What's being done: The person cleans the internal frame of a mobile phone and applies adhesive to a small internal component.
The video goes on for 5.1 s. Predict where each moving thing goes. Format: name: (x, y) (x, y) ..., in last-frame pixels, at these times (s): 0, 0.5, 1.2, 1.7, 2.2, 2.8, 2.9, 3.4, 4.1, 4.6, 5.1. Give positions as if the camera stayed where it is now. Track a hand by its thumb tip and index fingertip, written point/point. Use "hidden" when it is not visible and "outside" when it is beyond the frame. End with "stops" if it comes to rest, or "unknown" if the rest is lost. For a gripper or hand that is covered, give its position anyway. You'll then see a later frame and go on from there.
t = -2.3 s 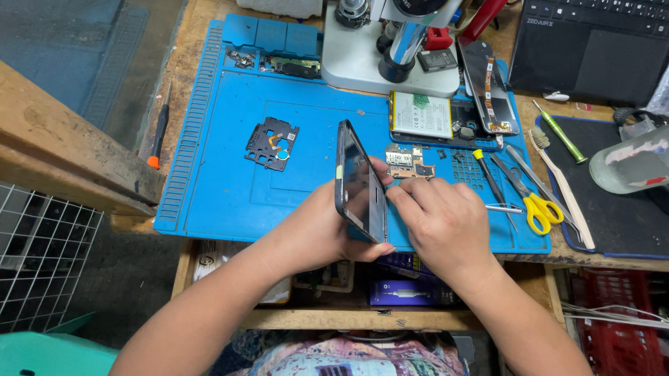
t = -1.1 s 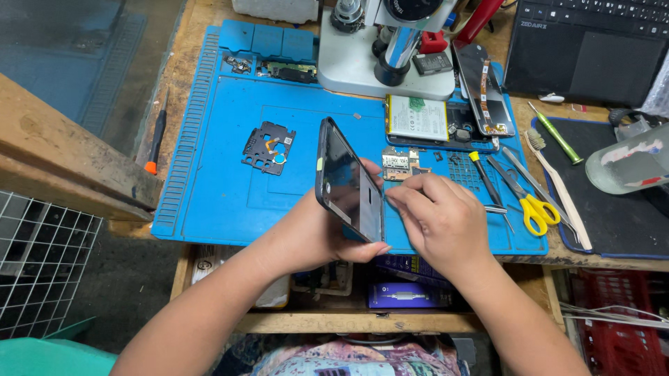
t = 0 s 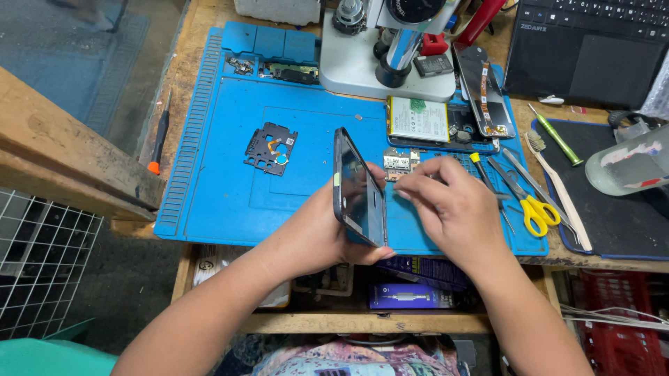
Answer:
black phone frame: (360, 189) (354, 180) (358, 183) (363, 184) (364, 184) (352, 173) (349, 171) (349, 173) (349, 174) (354, 183) (356, 189)
left hand: (390, 259)/(384, 182) (389, 254)/(382, 179) (388, 256)/(388, 191) (389, 257)/(387, 189) (389, 257)/(389, 187) (388, 248)/(375, 163) (387, 248)/(375, 163) (387, 250)/(374, 165) (387, 252)/(376, 168) (386, 258)/(382, 188) (388, 262)/(385, 199)
right hand: (404, 195)/(399, 187) (393, 193)/(396, 192) (392, 197)/(392, 194) (391, 198)/(393, 196) (391, 199)/(394, 197) (397, 194)/(398, 191) (395, 196)/(396, 192) (394, 196)/(394, 191) (396, 198)/(392, 194) (395, 199)/(392, 194) (394, 205)/(399, 203)

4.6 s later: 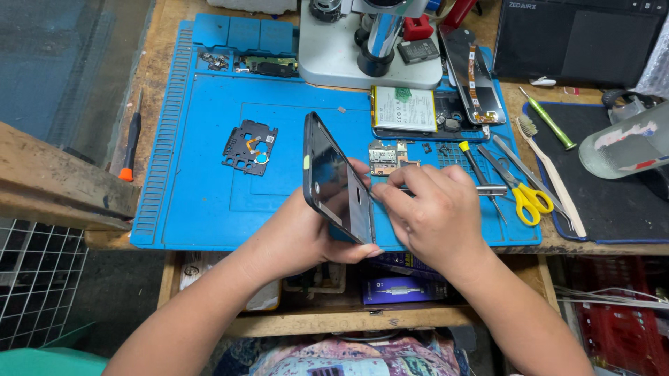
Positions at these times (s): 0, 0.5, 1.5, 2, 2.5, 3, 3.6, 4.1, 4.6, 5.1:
black phone frame: (339, 181) (341, 188) (340, 188) (342, 189) (342, 190) (342, 192) (340, 192) (338, 192) (338, 192) (322, 197)
silver metal craft knife: (439, 188) (441, 196) (443, 196) (442, 200) (442, 205) (444, 215) (446, 221) (446, 229) (446, 237) (424, 248)
left hand: (375, 257)/(369, 185) (376, 261)/(371, 196) (375, 263)/(374, 204) (376, 264)/(374, 202) (375, 265)/(372, 217) (377, 262)/(368, 187) (377, 262)/(369, 182) (377, 259)/(367, 181) (374, 259)/(368, 182) (370, 253)/(361, 172)
right hand: (382, 196)/(378, 191) (381, 202)/(386, 200) (381, 203)/(382, 200) (381, 205)/(382, 200) (381, 211)/(383, 208) (382, 218)/(383, 215) (386, 231)/(385, 223) (388, 239)/(385, 231) (388, 249)/(386, 240) (396, 263)/(404, 234)

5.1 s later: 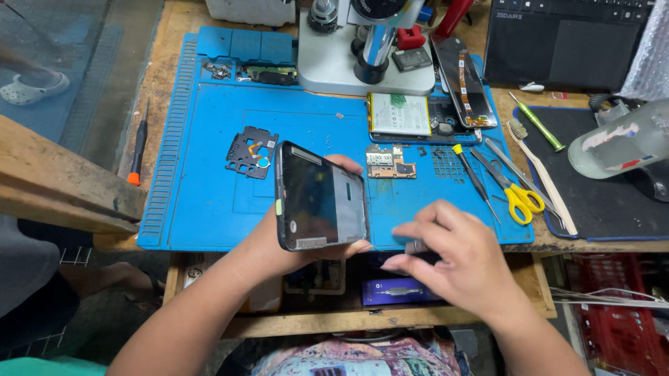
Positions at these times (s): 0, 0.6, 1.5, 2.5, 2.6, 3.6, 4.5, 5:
black phone frame: (320, 198) (316, 200) (324, 204) (329, 203) (331, 203) (333, 220) (330, 219) (329, 224)
silver metal craft knife: (420, 247) (461, 204) (436, 184) (427, 189) (428, 190) (429, 212) (425, 220) (428, 206)
left hand: (367, 252)/(357, 174) (363, 247)/(351, 170) (364, 254)/(355, 181) (366, 251)/(362, 188) (366, 251)/(362, 189) (367, 252)/(362, 209) (363, 252)/(362, 221) (362, 252)/(354, 219)
right hand: (393, 261)/(400, 233) (461, 202)/(446, 192) (394, 194)/(382, 177) (390, 196)/(370, 182) (391, 199)/(371, 183) (400, 223)/(377, 206) (395, 229)/(374, 213) (395, 221)/(382, 212)

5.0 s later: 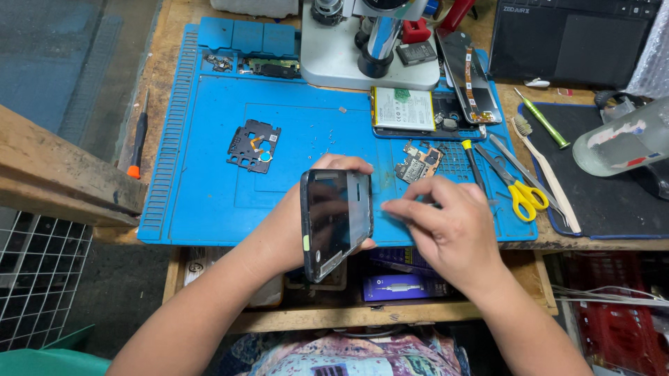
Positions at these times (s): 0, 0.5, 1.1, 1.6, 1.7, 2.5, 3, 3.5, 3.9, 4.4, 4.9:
black phone frame: (336, 220) (339, 225) (342, 227) (343, 233) (344, 234) (340, 239) (343, 245) (348, 248) (348, 258) (351, 261) (344, 251)
silver metal craft knife: (437, 205) (440, 206) (442, 209) (441, 213) (442, 219) (439, 218) (440, 222) (438, 225) (440, 230) (448, 222) (437, 211)
left hand: (369, 250)/(362, 216) (367, 223)/(370, 201) (363, 222)/(373, 206) (376, 246)/(375, 204) (376, 248)/(376, 194) (373, 250)/(368, 211) (376, 253)/(370, 215) (379, 252)/(366, 221) (379, 243)/(379, 185) (377, 234)/(377, 178) (377, 241)/(374, 172)
right hand: (403, 218)/(389, 209) (384, 204)/(387, 202) (386, 209)/(387, 207) (385, 216)/(387, 210) (384, 218)/(387, 213) (390, 222)/(391, 214) (395, 229)/(381, 216) (394, 228)/(386, 218) (396, 241)/(384, 223) (422, 231)/(397, 210) (397, 217)/(389, 204)

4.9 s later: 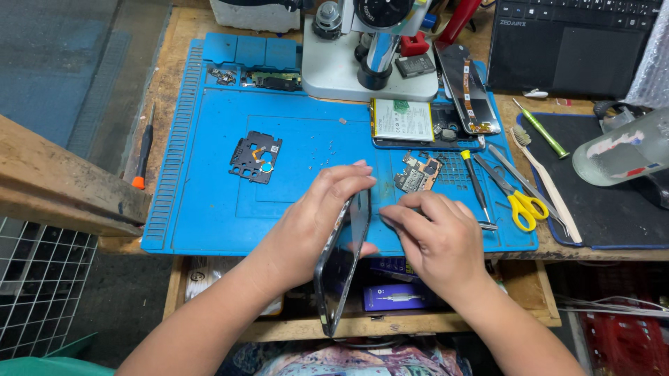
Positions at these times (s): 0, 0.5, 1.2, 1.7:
black phone frame: (343, 259) (345, 267) (350, 275) (352, 277)
left hand: (376, 249)/(371, 181) (377, 245)/(368, 188) (376, 246)/(371, 195) (374, 244)/(372, 193)

